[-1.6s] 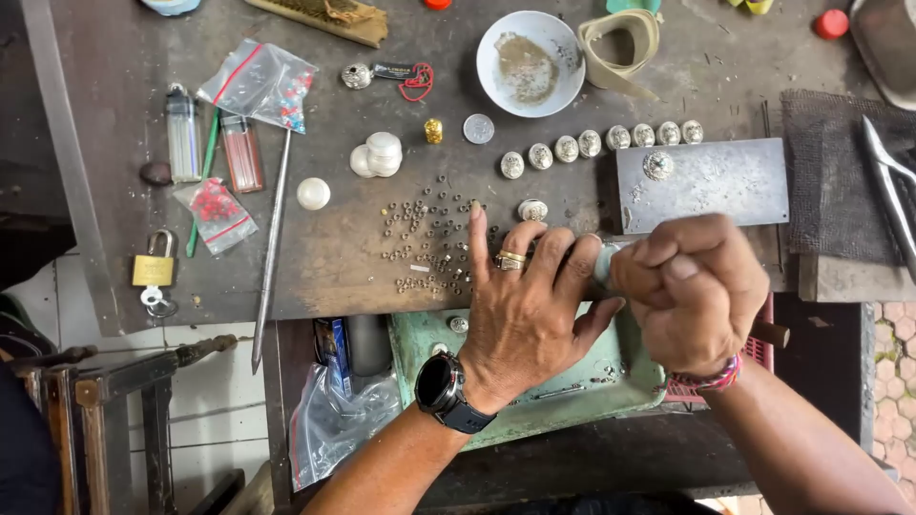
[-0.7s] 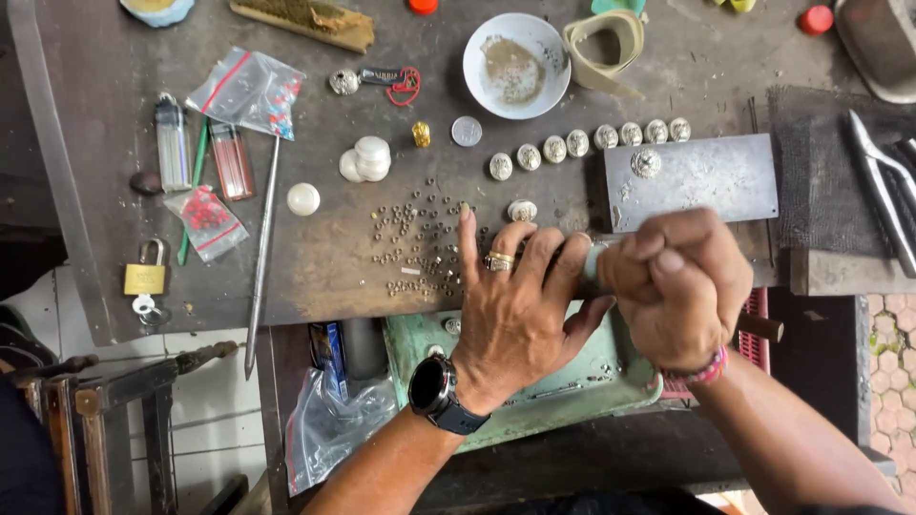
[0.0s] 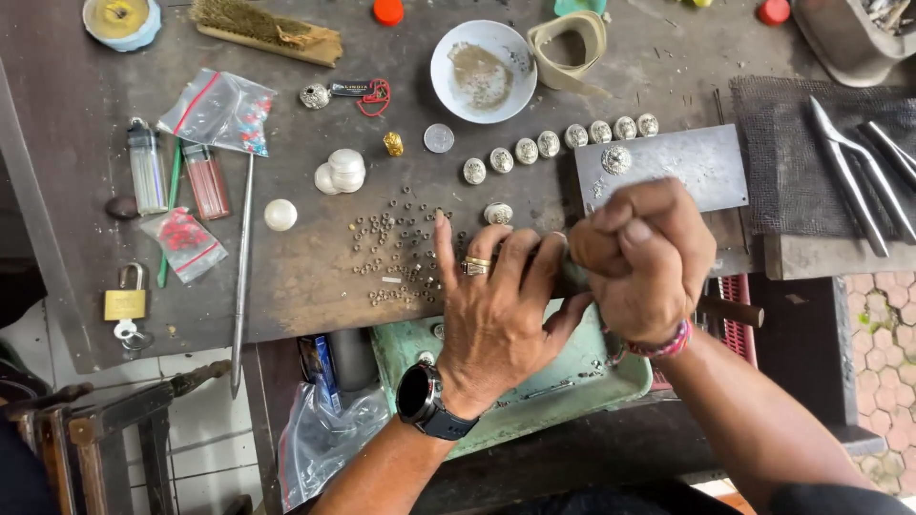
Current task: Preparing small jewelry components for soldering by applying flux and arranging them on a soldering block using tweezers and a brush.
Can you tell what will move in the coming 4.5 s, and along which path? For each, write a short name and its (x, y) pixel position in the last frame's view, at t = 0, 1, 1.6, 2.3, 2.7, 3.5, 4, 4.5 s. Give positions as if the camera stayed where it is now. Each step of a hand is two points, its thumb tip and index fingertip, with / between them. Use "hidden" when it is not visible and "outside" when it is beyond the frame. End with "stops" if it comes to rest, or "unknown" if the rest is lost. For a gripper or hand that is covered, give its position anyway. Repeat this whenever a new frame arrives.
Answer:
left hand: (593, 293)/(558, 240) (606, 285)/(575, 237) (606, 291)/(572, 239) (593, 290)/(559, 240) (591, 289)/(560, 237) (597, 293)/(561, 241) (625, 294)/(588, 242) (637, 291)/(605, 237)
right hand: (628, 221)/(612, 234) (637, 261)/(615, 271) (636, 252)/(608, 263) (622, 234)/(606, 247) (632, 235)/(614, 244) (631, 238)/(615, 244) (848, 263)/(802, 260) (885, 279)/(835, 268)

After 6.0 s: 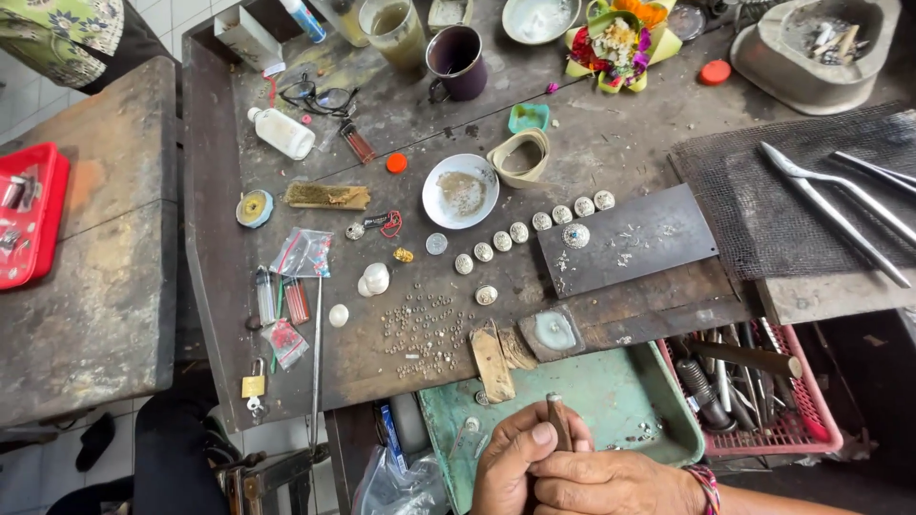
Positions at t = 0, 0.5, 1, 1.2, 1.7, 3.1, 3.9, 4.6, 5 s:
brown metal punch rod: (558, 422) (505, 432) (508, 439) (523, 435) (512, 431) (477, 458) (477, 454) (513, 456) (536, 447)
left hand: (548, 427)/(573, 435) (493, 440)/(526, 426) (496, 447)/(530, 431) (510, 444)/(544, 426) (501, 448)/(526, 424) (473, 468)/(483, 442) (469, 467)/(491, 438) (501, 465)/(529, 446) (523, 461)/(552, 443)
right hand: (576, 464)/(550, 462) outside/(573, 502) (577, 505)/(565, 485) (574, 493)/(562, 474) (583, 458)/(576, 436) (573, 460)/(566, 435) (571, 459)/(561, 434) (561, 475)/(553, 416) (553, 465)/(539, 412)

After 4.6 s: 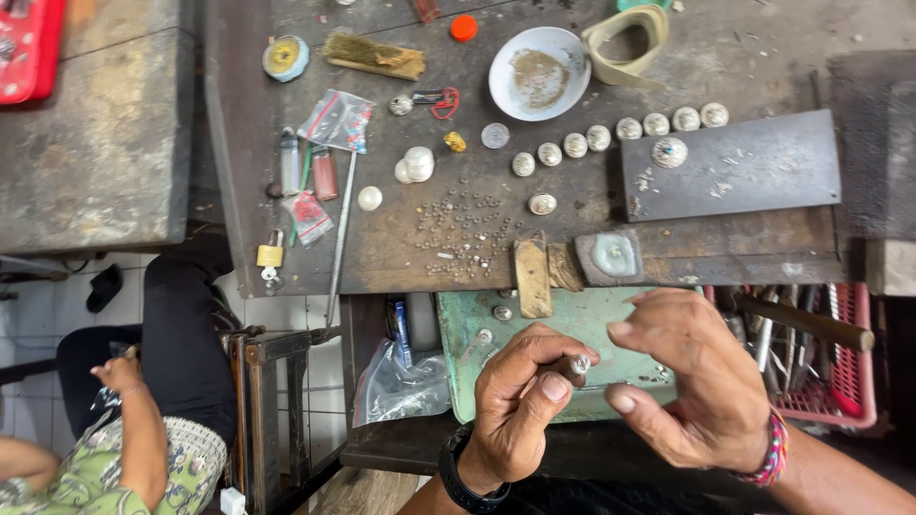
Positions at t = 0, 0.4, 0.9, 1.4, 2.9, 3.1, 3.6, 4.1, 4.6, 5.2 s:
brown metal punch rod: (571, 369) (592, 366) (584, 355) (609, 365) (594, 393) (593, 386) (503, 340) (360, 258) (358, 246) (360, 259)
left hand: (559, 375)/(588, 362) (581, 375)/(612, 365) (573, 364)/(600, 350) (606, 374)/(626, 354) (595, 365)/(597, 408) (589, 361)/(610, 411) (478, 339)/(513, 344) (352, 280)/(345, 254) (363, 264)/(356, 264) (631, 82)/(586, 46)
right hand: (619, 397)/(623, 337) (610, 386)/(611, 329) (625, 415)/(621, 358) (632, 389)/(621, 344) (638, 402)/(626, 388) (642, 402)/(628, 392) (636, 405)/(633, 380) (581, 427)/(580, 411) (587, 433)/(582, 414) (626, 438)/(611, 420)

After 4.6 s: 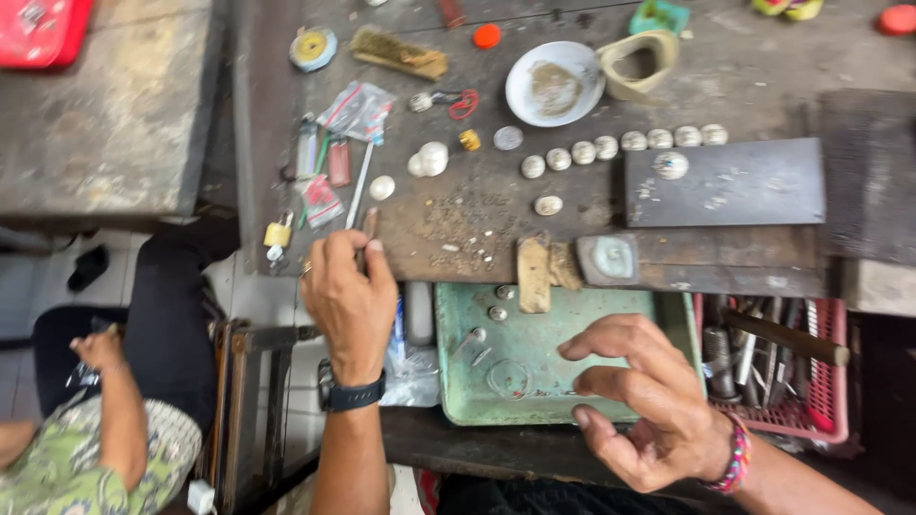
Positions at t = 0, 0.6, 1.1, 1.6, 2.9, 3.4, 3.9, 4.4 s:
small green plastic container: (658, 19) (658, 19) (674, 16) (679, 11) (390, 259) stops
small grey dimpled block: (608, 259) (608, 259) (608, 259) (608, 259) (608, 259) (612, 265) (616, 310) (617, 317)
left hand: (373, 249)/(367, 248) (644, 93)/(607, 58) (690, 30)/outside (709, 50)/outside (549, 308)/(502, 243) (615, 299)/(612, 228) (629, 349)/(604, 271) (627, 355)/(593, 285)
right hand: (585, 411)/(580, 396) (623, 416)/(608, 401) (644, 413)/(620, 397) (643, 370)/(638, 338) (632, 309)/(653, 249) (641, 312)/(653, 247) (656, 338)/(652, 277) (676, 332)/(641, 300)

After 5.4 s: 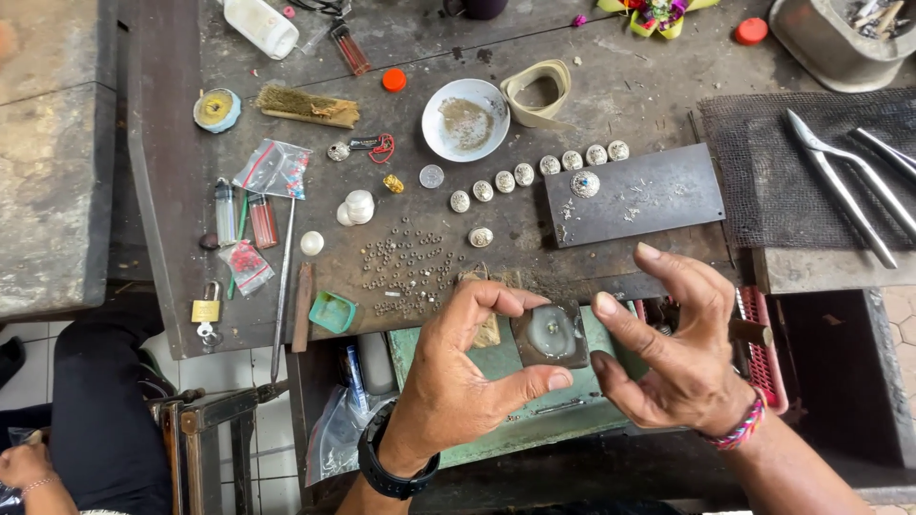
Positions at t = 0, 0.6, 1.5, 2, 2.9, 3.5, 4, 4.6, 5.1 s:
small green plastic container: (332, 312) (332, 312) (332, 312) (332, 312) (332, 312) (332, 312) (329, 310) (256, 417) (270, 438)
small grey dimpled block: (550, 336) (561, 322) (557, 284) (547, 286) stops
left hand: (565, 376)/(516, 317) (578, 361)/(525, 310) (570, 316)/(542, 279) (565, 321)/(532, 273) (295, 351)/(257, 338) (281, 372)/(248, 354) (341, 337)/(306, 322) (260, 464)/(159, 503) (276, 492)/outside
right hand: (599, 354)/(599, 305) (692, 392)/(627, 272) (679, 345)/(667, 262) (679, 346)/(669, 259) (657, 351)/(652, 273) (560, 407)/(558, 356) (544, 409)/(536, 375) (544, 396)/(526, 358) (546, 389)/(520, 348)

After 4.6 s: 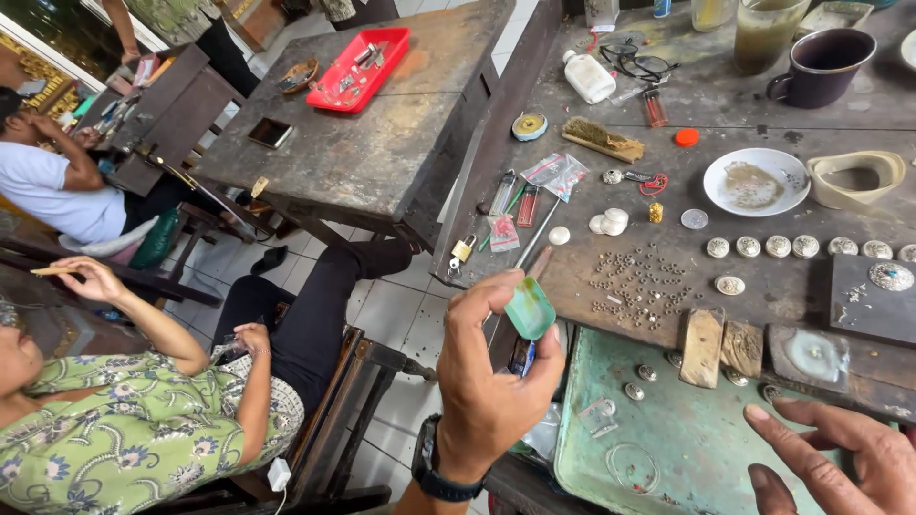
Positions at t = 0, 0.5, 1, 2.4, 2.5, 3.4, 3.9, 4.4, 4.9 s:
small green plastic container: (530, 308) (540, 323) (597, 332) (711, 379) (714, 385) (715, 397) (710, 397) (706, 383) (706, 390)
metal tweezers: outside outside outside outside (903, 506) (814, 510) (805, 493) (878, 498) (824, 459)
left hand: (546, 325)/(509, 295) (558, 343)/(515, 318) (659, 363)/(617, 306) (737, 414)/(721, 345) (742, 421)/(724, 348) (742, 422)/(720, 350) (737, 419)/(718, 354) (745, 410)/(707, 343) (757, 414)/(707, 349)
right hand: (760, 464)/(758, 409) (757, 464)/(750, 401) (785, 469)/(768, 412) (872, 433)/outside (829, 453)/(888, 452) (759, 457)/(771, 425) (751, 437)/(754, 411) (809, 450)/(832, 429) (783, 432)/(796, 415)

